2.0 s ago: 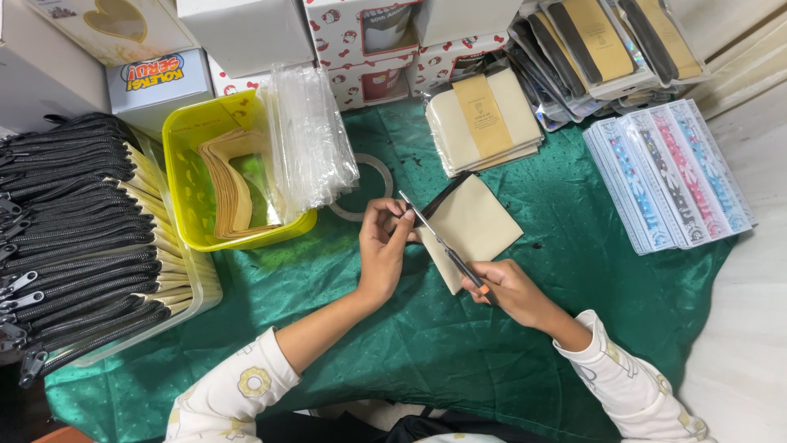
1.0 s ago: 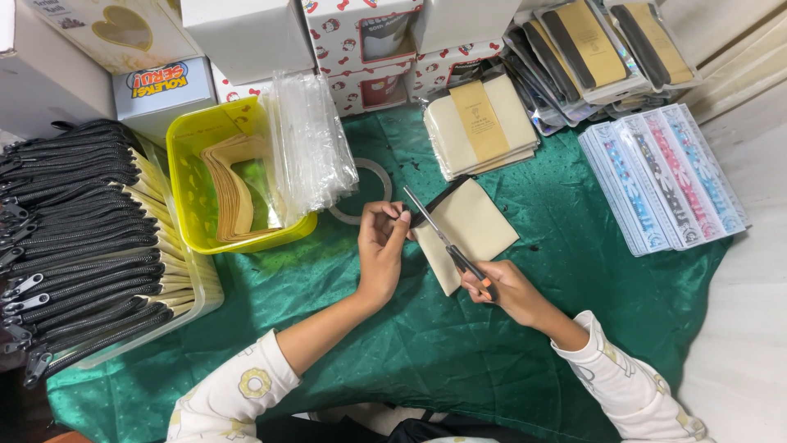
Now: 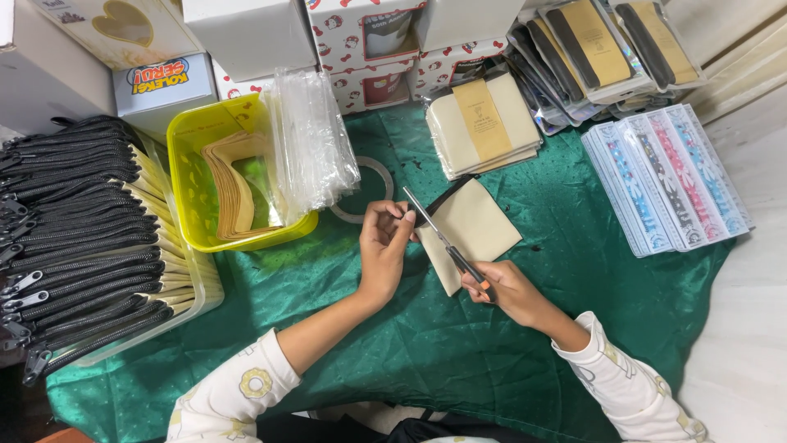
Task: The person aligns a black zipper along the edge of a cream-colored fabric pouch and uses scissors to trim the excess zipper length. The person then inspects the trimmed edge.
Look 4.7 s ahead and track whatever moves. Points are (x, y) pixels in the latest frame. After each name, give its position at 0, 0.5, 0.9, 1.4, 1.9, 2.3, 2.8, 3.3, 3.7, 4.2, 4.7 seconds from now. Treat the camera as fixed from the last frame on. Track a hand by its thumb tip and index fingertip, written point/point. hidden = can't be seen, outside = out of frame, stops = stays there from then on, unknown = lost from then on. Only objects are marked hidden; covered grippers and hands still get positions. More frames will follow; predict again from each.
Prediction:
left hand: (409, 212)/(398, 216) (410, 213)/(399, 217) (411, 213)/(401, 217) (413, 214)/(403, 216) (418, 215)/(418, 208) (418, 218)/(419, 214) (418, 221)/(415, 220) stops

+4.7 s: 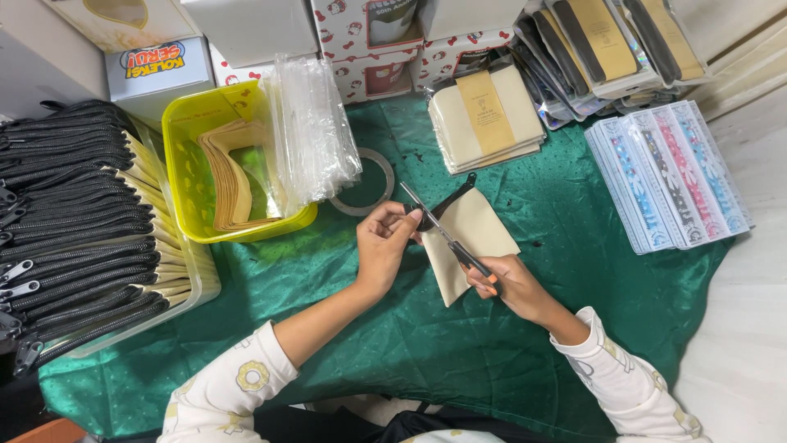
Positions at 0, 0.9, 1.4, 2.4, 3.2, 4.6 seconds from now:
scissors with orange and black handles: (451, 242) (452, 242) (463, 233) (453, 245) (451, 247) (472, 224)
left hand: (416, 213)/(414, 215) (417, 212)/(415, 212) (426, 208)/(424, 198) (418, 210)/(420, 213) (413, 210)/(415, 216) (420, 208)/(430, 192)
right hand: (467, 267)/(485, 293) (467, 268)/(480, 293) (469, 263)/(475, 289) (473, 273)/(484, 294) (466, 270)/(492, 295) (480, 253)/(485, 277)

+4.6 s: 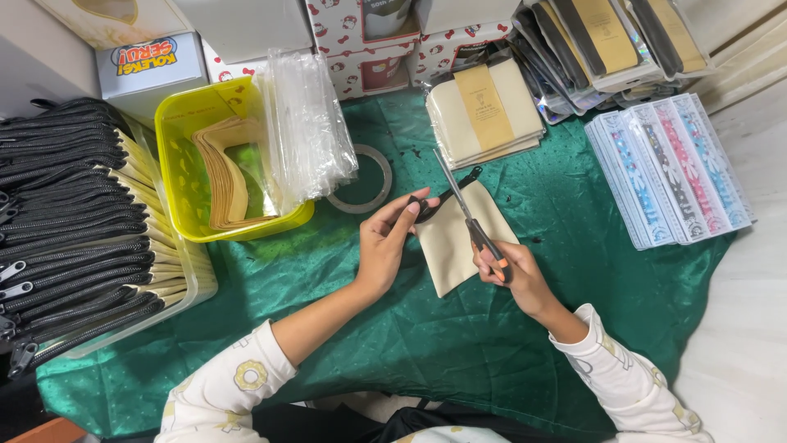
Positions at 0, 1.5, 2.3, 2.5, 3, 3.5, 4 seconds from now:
scissors with orange and black handles: (470, 220) (452, 234) (451, 233) (462, 224) (501, 169) (480, 187) (480, 187)
cream fabric pouch with black zipper: (464, 231) (463, 230) (462, 226) (461, 225) (470, 230) (460, 244) (485, 233)
left hand: (417, 204)/(427, 188) (417, 205)/(418, 197) (409, 201)/(414, 195) (416, 204)/(412, 190) (417, 231)/(405, 217) (412, 227)/(404, 211) (437, 243)/(443, 229)
right hand: (479, 250)/(483, 274) (468, 266)/(475, 288) (464, 260)/(470, 286) (477, 253)/(481, 274) (526, 211)/(534, 189) (507, 234)/(501, 209) (514, 222)/(526, 208)

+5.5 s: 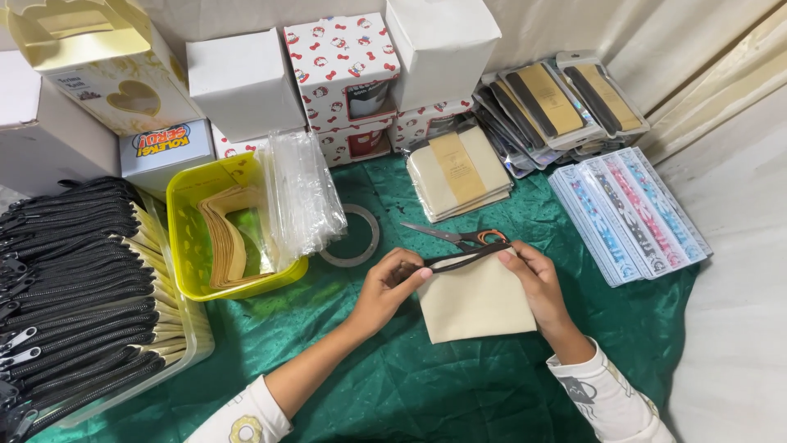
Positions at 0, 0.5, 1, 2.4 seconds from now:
cream fabric pouch with black zipper: (475, 295) (463, 294) (473, 306) (457, 332)
left hand: (427, 270)/(424, 273) (421, 259)/(419, 275) (427, 266)/(434, 259) (427, 281)/(437, 286)
right hand: (499, 251)/(494, 260) (490, 253)/(489, 253) (491, 259)/(483, 241) (471, 283)/(475, 263)

